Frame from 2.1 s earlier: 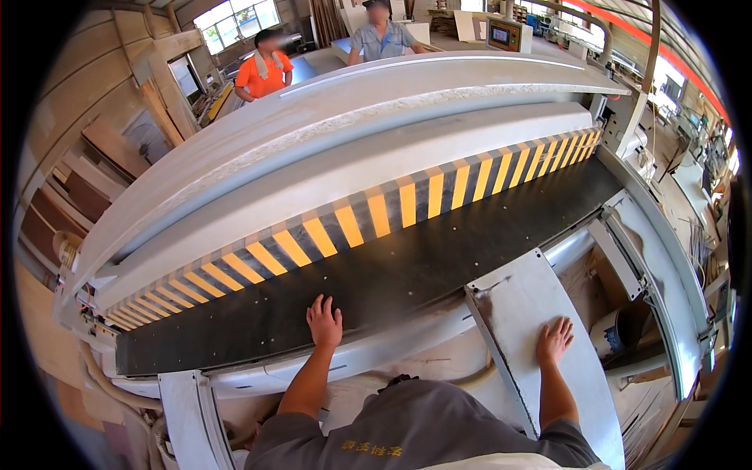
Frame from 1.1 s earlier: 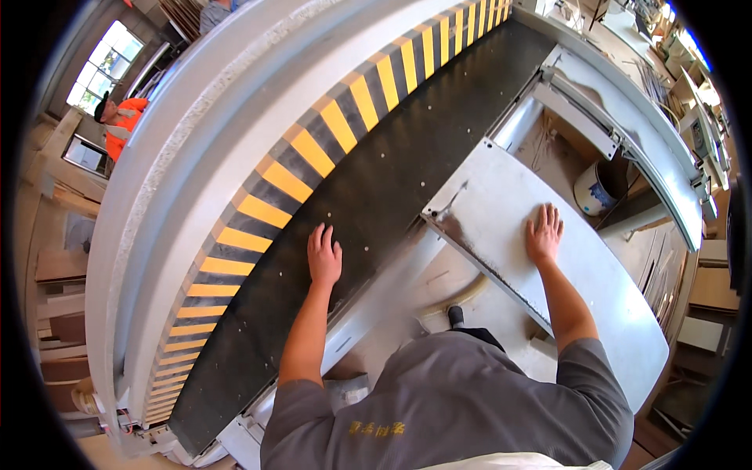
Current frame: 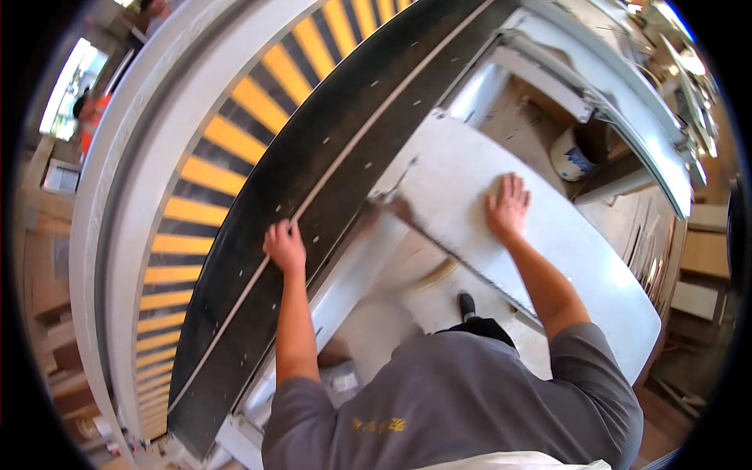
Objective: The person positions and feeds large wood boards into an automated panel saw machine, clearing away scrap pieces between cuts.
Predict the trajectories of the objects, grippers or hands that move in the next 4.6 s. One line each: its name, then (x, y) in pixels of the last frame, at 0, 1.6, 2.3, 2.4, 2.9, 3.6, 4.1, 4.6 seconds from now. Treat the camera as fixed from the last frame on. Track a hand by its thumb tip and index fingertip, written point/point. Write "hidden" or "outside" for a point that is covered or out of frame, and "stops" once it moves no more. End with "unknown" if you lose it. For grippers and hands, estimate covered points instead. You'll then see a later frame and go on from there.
large dark TRX-printed plywood sheet: hidden (317, 430) (304, 231) (295, 248) (284, 233) (295, 218) (262, 243) (256, 233)
long thin dark offcut strip: (320, 186) hidden hidden hidden hidden (540, 328) stops
left hand: (294, 222)/(288, 223) outside (296, 413)/(292, 404) (308, 411)/(294, 410) (310, 419)/(297, 418) (293, 429)/(293, 424) (283, 448)/(284, 440) (280, 438)/(283, 425)

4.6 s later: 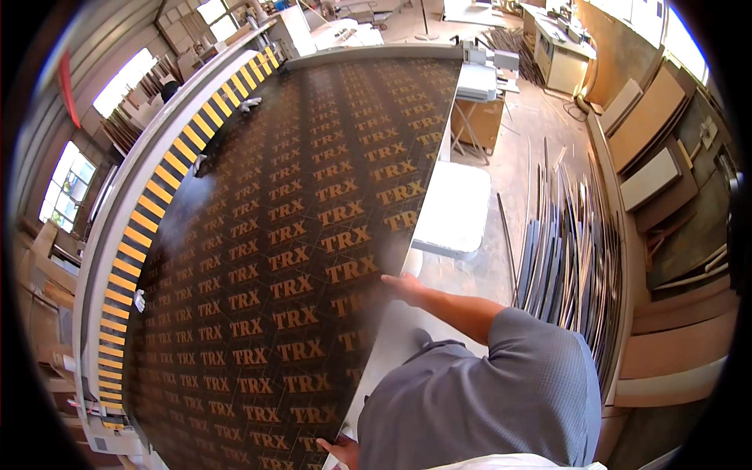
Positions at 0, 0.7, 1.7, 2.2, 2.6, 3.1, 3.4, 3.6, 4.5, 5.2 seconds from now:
large dark TRX-printed plywood sheet: (273, 229) (272, 234) (262, 245) (257, 252) (264, 245) stops
left hand: (314, 440)/(316, 433) (327, 432)/(339, 433) (330, 434)/(341, 436) (348, 431)/(355, 434) (325, 438)/(335, 438) (325, 438)/(335, 438) (324, 439)/(336, 438) (325, 439)/(336, 437) (326, 439)/(335, 437) (330, 438)/(341, 434)
right hand: (385, 273)/(390, 285) (393, 274)/(398, 284) (391, 275)/(405, 286) (385, 279)/(396, 289) (392, 276)/(405, 286) stops

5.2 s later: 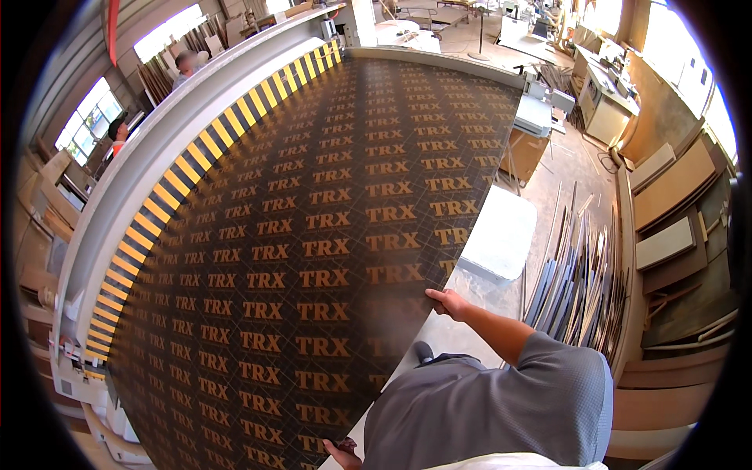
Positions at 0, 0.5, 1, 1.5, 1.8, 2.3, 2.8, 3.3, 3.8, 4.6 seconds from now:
large dark TRX-printed plywood sheet: (303, 229) (304, 227) (303, 229) (303, 229) (303, 229) (301, 229) (301, 231) (304, 229) (322, 211) (339, 196)
left hand: (323, 437)/(334, 434) (326, 436)/(342, 435) (328, 437)/(340, 431) (323, 438)/(335, 433) (321, 438)/(333, 433) (320, 438)/(329, 432) (321, 438)/(334, 432) (323, 435)/(347, 435) (331, 421)/(331, 417) (324, 403)/(308, 407)
right hand: (427, 289)/(434, 302) (430, 286)/(427, 305) (431, 286)/(427, 304) (431, 286)/(427, 305) (431, 286)/(427, 305) (430, 286)/(426, 305) (428, 286)/(426, 301) (433, 283)/(430, 300) (445, 267)/(448, 277) (436, 247)/(429, 233)

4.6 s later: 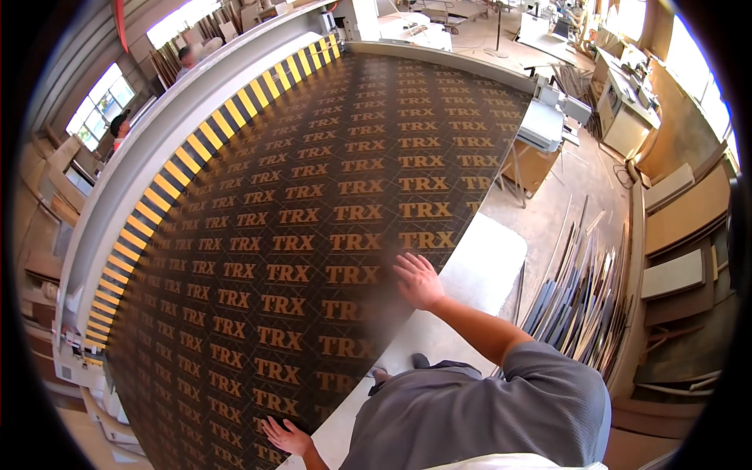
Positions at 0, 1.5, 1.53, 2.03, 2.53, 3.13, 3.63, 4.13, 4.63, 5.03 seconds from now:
right hand: (403, 281)/(397, 264) (404, 280)/(398, 265) (405, 280)/(398, 265) (404, 280)/(398, 264) (404, 279)/(398, 264) (405, 276)/(402, 265) (401, 274)/(398, 262) (399, 271)/(396, 260) stops

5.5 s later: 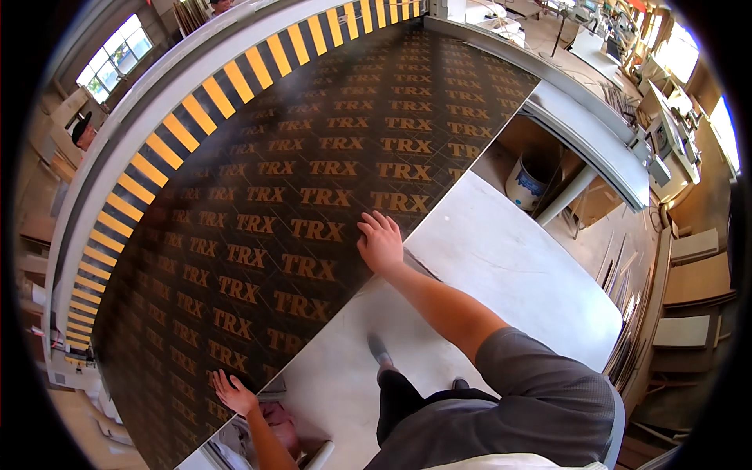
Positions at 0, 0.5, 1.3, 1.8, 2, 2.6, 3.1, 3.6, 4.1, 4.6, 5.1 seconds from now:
large dark TRX-printed plywood sheet: (270, 188) (277, 203) hidden hidden hidden hidden hidden hidden hidden hidden hidden
left hand: (229, 375)/(218, 370) (222, 347)/(213, 344) (544, 347)/(545, 329) (631, 331)/(637, 314) (621, 334)/(624, 319) (618, 336)/(620, 322) (620, 339)/(621, 323) (602, 334)/(596, 327) (572, 309)/(559, 315) (502, 191)/(488, 179) (398, 108)/(381, 98)
right hand: (361, 236)/(359, 223) (356, 229)/(360, 198) outside outside outside (623, 440)/(618, 442) (638, 397)/(633, 399) (641, 267)/(636, 264) (595, 162)/(589, 153) (545, 118)/(539, 105) (510, 92)/(512, 85)

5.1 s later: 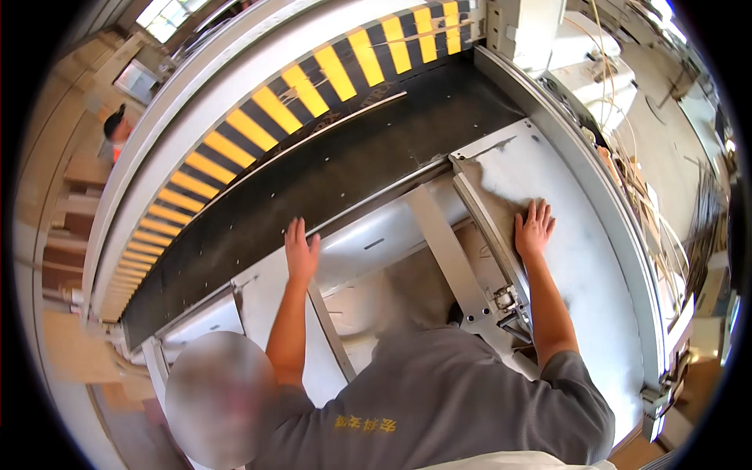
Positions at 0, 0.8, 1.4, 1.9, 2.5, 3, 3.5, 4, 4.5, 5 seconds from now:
thin pale-edged offcut strip: (276, 155) (325, 134) (348, 126) (310, 140) (310, 140) (310, 140) (310, 140) (310, 140) (310, 140) hidden
left hand: (317, 235)/(301, 218) (395, 99)/(382, 91) (413, 89)/(400, 82) (437, 161)/(440, 144) (283, 269)/(266, 262) (281, 265)/(262, 267) unknown

